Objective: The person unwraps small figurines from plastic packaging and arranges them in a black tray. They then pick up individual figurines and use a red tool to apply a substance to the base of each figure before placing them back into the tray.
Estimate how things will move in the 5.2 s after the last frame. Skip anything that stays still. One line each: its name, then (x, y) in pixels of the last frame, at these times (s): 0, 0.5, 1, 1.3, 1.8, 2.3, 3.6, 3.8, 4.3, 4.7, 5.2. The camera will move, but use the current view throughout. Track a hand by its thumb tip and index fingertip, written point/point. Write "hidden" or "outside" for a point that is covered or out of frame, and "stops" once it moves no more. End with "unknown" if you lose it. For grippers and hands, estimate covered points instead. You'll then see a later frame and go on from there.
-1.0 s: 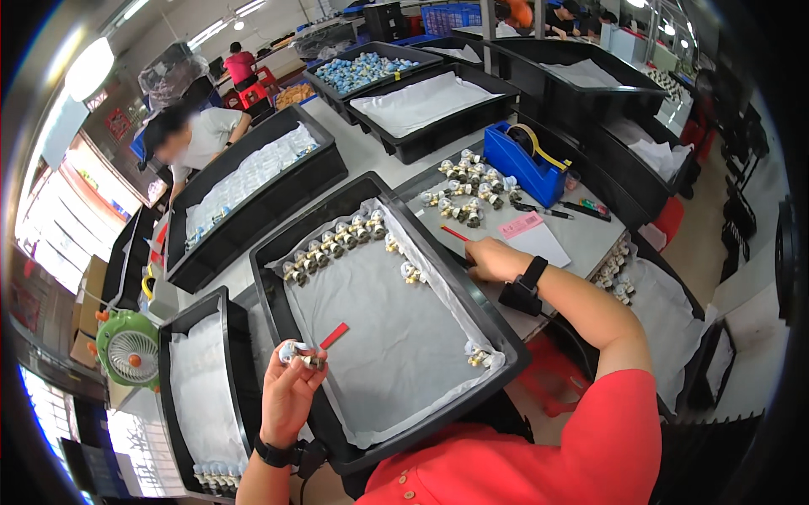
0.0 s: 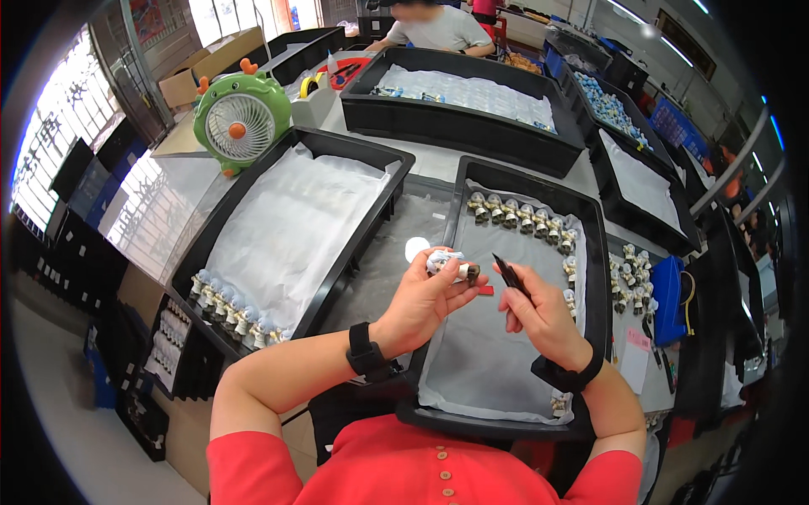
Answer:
small figurine with pale blue hair: (453, 265) (455, 269) (458, 271) (459, 272) (460, 272) (460, 272) (461, 272) (461, 272) (460, 271) (460, 270) (466, 280)
black pointed hand tool: (511, 278) (497, 298) (497, 301) (499, 301) (501, 302) (502, 302) (504, 303) (503, 304) (503, 303) (539, 285) (617, 320)
right hand: (509, 293)/(497, 267) (497, 310)/(483, 271) (500, 314)/(482, 276) (501, 314)/(482, 281) (502, 313)/(486, 283) (502, 311)/(486, 280) (505, 314)/(486, 283) (504, 313)/(486, 283) (504, 312)/(486, 283) (540, 294)/(527, 268) (613, 326)/(615, 306)

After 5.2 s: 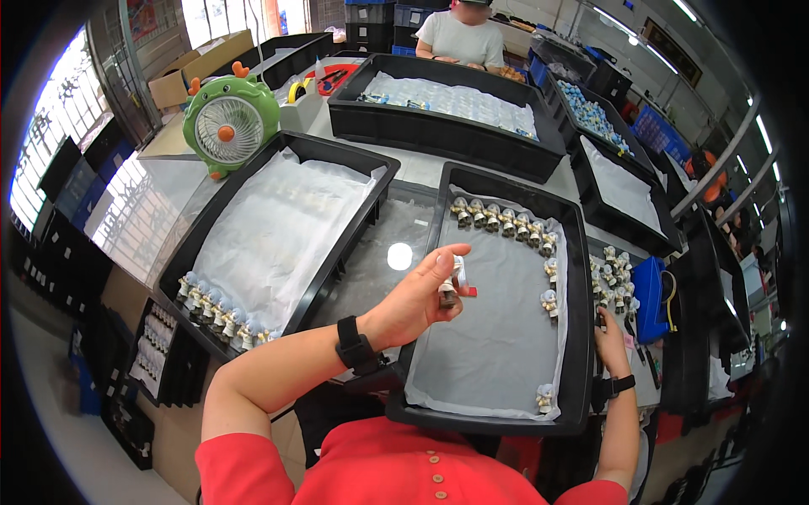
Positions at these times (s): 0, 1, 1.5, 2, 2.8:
small figurine with pale blue hair: (453, 280) (446, 293) (450, 281) (349, 218) (220, 253)
left hand: (444, 249)/(469, 254) (432, 259)/(469, 265) (438, 252)/(468, 250) (346, 220)/(360, 193) (225, 254)/(224, 235)
right hand: (596, 326)/(599, 307) (445, 328)/(470, 247) (457, 316)/(473, 238) (491, 290)/(507, 216) (479, 281)/(475, 247)

